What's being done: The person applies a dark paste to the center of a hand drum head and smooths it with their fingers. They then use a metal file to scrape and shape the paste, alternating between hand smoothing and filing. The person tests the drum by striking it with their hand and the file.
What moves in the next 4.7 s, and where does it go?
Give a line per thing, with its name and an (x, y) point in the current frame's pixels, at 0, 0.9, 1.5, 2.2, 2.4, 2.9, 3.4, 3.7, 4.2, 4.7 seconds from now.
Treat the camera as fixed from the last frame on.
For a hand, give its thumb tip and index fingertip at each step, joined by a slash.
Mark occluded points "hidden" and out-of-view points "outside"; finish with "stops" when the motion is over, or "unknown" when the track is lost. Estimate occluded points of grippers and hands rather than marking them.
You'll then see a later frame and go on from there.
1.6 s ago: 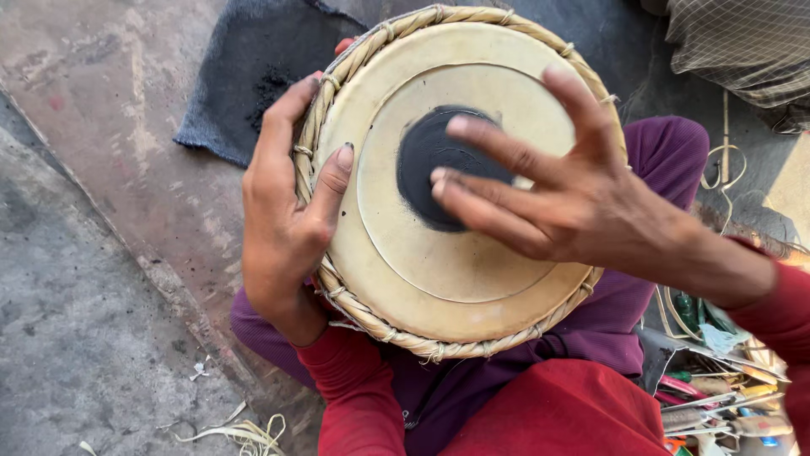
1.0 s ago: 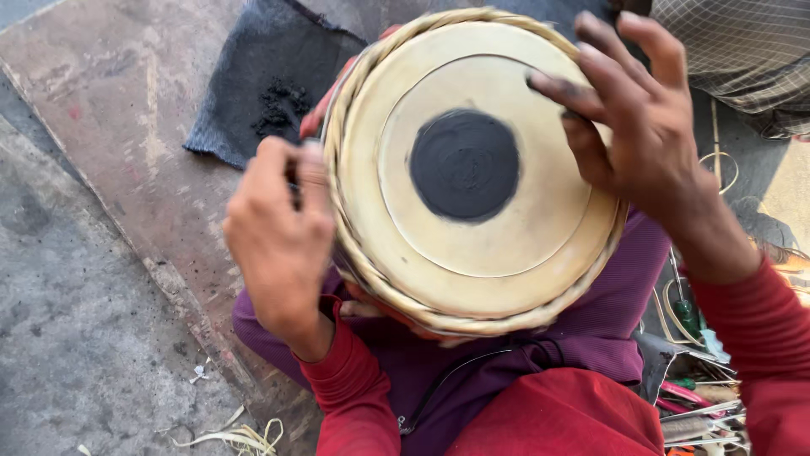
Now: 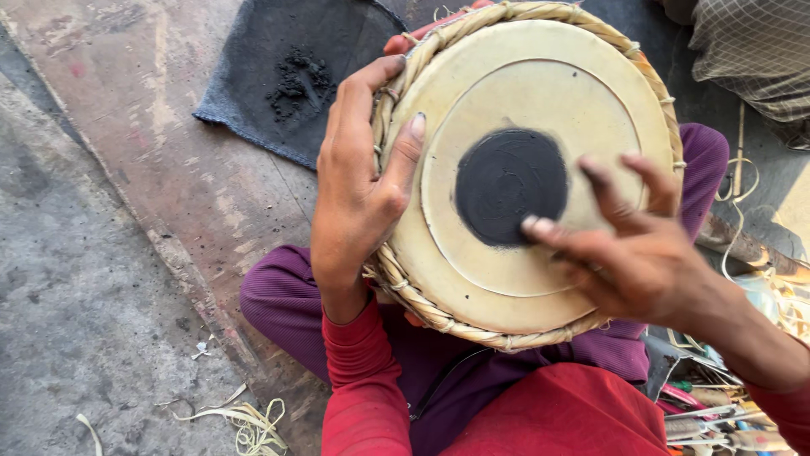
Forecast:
hand drum with black center: (524, 177) (517, 171) (514, 167) (496, 147) (498, 148) (496, 153) (487, 157) (488, 158) (477, 146) (478, 153)
left hand: (414, 121)/(393, 73) (405, 119)/(385, 100) (403, 122)/(391, 100) (387, 109)/(326, 51) (398, 117)/(351, 61) (397, 130)/(358, 102) (392, 141)/(365, 125) (388, 131)/(363, 125) (370, 148)/(312, 86) (371, 133)/(330, 76)
right hand: (547, 241)/(522, 217) (517, 189)/(489, 165) (503, 200)/(480, 170) (552, 228)/(532, 208) (541, 242)/(518, 231) (536, 212)/(516, 189) (540, 202)/(519, 171) (508, 242)/(473, 223) (579, 208)/(589, 179) (515, 240)/(482, 222)

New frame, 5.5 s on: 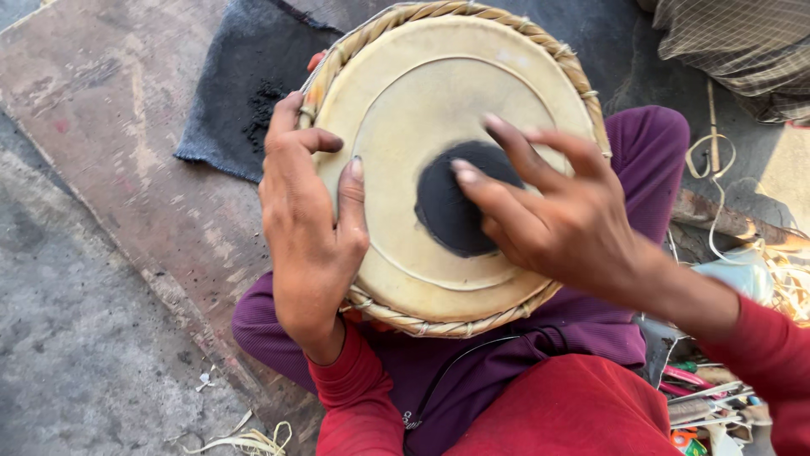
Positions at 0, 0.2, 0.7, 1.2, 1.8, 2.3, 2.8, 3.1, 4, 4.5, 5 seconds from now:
hand drum with black center: (453, 171) (453, 171) (442, 173) (445, 167) (459, 181) (455, 181) (455, 181) (445, 194) (421, 133) (440, 107) (432, 149)
left hand: (354, 165)/(328, 140) (350, 165)/(326, 140) (343, 169)/(318, 144) (307, 165)/(265, 148) (365, 171)/(329, 132) (365, 174)/(345, 142) (359, 183)/(308, 111) (352, 180)/(319, 159) (244, 146)/(232, 114) (316, 192)/(300, 173) (339, 309)/(295, 296)
right hand: (498, 208)/(477, 181) (509, 249)/(496, 229) (523, 215)/(517, 183) (533, 194)/(528, 174) (532, 187)/(505, 172) (509, 223)/(484, 209) (550, 305)/(586, 223) (551, 336)/(553, 240) (537, 155)/(600, 83) (555, 95)/(636, 6) (553, 117)/(614, 34)

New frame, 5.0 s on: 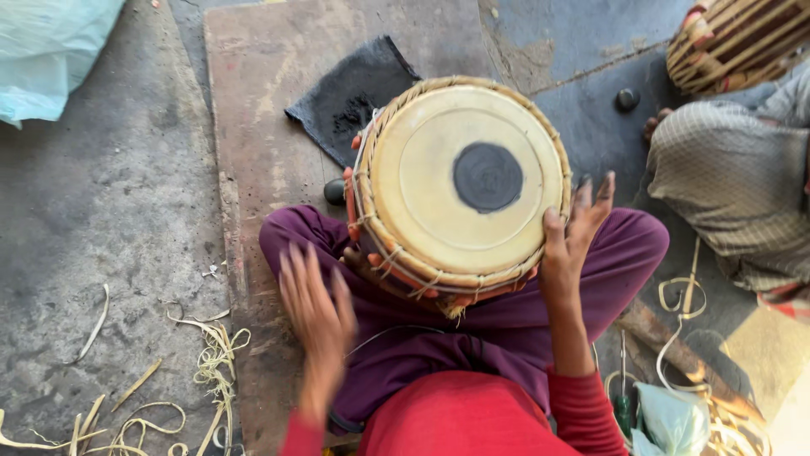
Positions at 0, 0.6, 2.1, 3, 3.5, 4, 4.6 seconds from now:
flat flexible metal file: hidden (399, 328) (588, 245) (593, 253) (604, 283) (590, 257) (592, 238)
left hand: (340, 274)/(314, 248) (324, 368)/(332, 343) (489, 301)/(483, 276) (485, 291)/(482, 272) (492, 299)/(495, 276) (500, 312)/(497, 264) (523, 295)/(529, 286)
right hand: (554, 200)/(613, 161) (540, 268)/(583, 226) (557, 270)/(595, 241) (562, 295)/(577, 246) (587, 308)/(582, 261) (567, 284)/(582, 267) (560, 296)/(570, 274)

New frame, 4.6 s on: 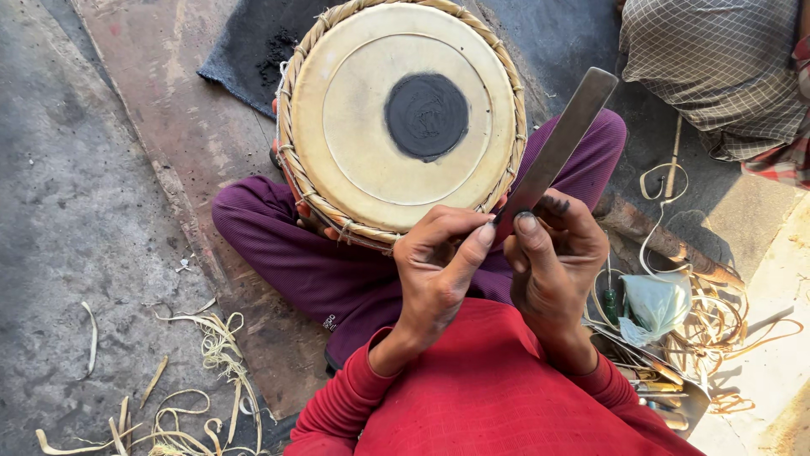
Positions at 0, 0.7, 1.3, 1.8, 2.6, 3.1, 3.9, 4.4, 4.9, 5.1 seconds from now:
flat flexible metal file: (552, 155) (651, 137) (622, 201) (626, 194) (623, 212) (621, 211) (571, 187) (438, 145) (433, 74) (430, 72)
dark denim cloth with paste: (256, 51) (256, 51) (256, 51) (275, 25) (262, 24) stops
left hand: (486, 231)/(492, 220) (353, 217)/(367, 179) (267, 70)/(280, 69) (278, 53)/(297, 42) (359, 116)/(377, 68) (317, 116)/(324, 95) (264, 35)/(257, 19) (384, 168)/(383, 151) (363, 101)/(366, 87) (354, 111)/(370, 87)
right hand: (526, 222)/(534, 197) (602, 217)/(621, 202) (658, 197)/(657, 197) (645, 196)/(641, 199) (644, 217)/(643, 221) (638, 217)/(635, 217) (599, 190)/(594, 181) (516, 172)/(518, 143) (502, 110)/(499, 84) (495, 110)/(487, 81)

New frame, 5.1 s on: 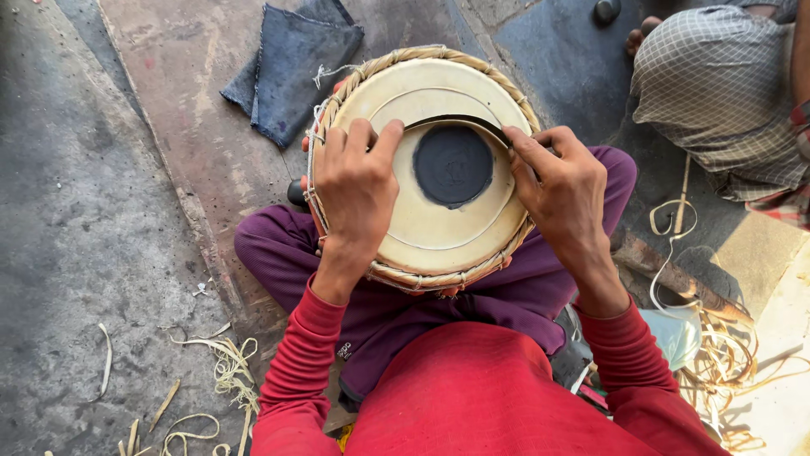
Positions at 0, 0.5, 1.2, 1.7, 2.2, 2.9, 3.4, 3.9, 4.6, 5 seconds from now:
flat flexible metal file: (456, 118) (460, 176) (454, 118) (464, 216) (491, 136) (547, 154) (565, 168) (449, 146) (239, 66) (316, 68)
left hand: (380, 152)/(397, 130) (386, 230)/(400, 203) (378, 165)/(397, 146) (413, 244)/(417, 229) (465, 242)/(454, 238) (508, 267)/(497, 260) (522, 285)/(514, 273) (411, 253)/(404, 243) (271, 104)/(236, 101) (320, 109)/(281, 90)
right hand: (517, 155)/(511, 129) (524, 208)/(509, 180) (522, 155)/(502, 129) (525, 215)/(511, 195) (501, 220)/(483, 207) (538, 207)/(514, 197) (598, 155)/(572, 147) (602, 186)/(625, 189) (627, 252)/(624, 242) (725, 142)/(721, 123)

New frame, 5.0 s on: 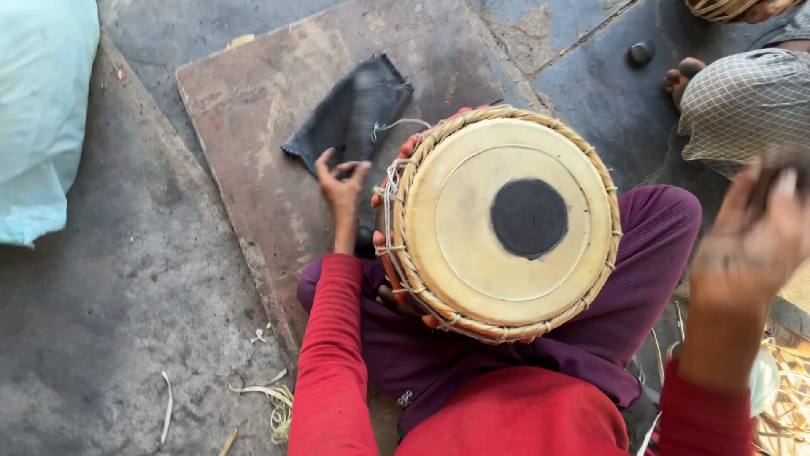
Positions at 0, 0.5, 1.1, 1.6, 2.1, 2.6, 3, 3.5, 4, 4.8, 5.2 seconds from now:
flat flexible metal file: (361, 120) (377, 138) (396, 158) (330, 161) (386, 129) (468, 82) (443, 95) hidden hidden hidden hidden
dark denim cloth with paste: (344, 117) (364, 133) (357, 137) (348, 122) (372, 158) stops
left hand: (364, 158)/(328, 142) (403, 195)/(390, 182) (408, 196)/(392, 188) (333, 151)/(323, 157) (391, 108)/(374, 121) (448, 101)/(419, 112) (451, 100)/(421, 113) (446, 103)/(432, 99) (443, 103)/(417, 113) (441, 106)/(429, 102) (443, 103)/(422, 111)
right hand: (789, 180)/(781, 160) (373, 60)/(376, 68) (361, 79)/(370, 83) (741, 167)/(731, 151) (526, 278)/(527, 230) (514, 253)/(507, 213) (525, 256)/(520, 213) (525, 260)/(515, 217) (515, 263)/(508, 222) (511, 271)/(507, 228) (520, 256)/(519, 212)

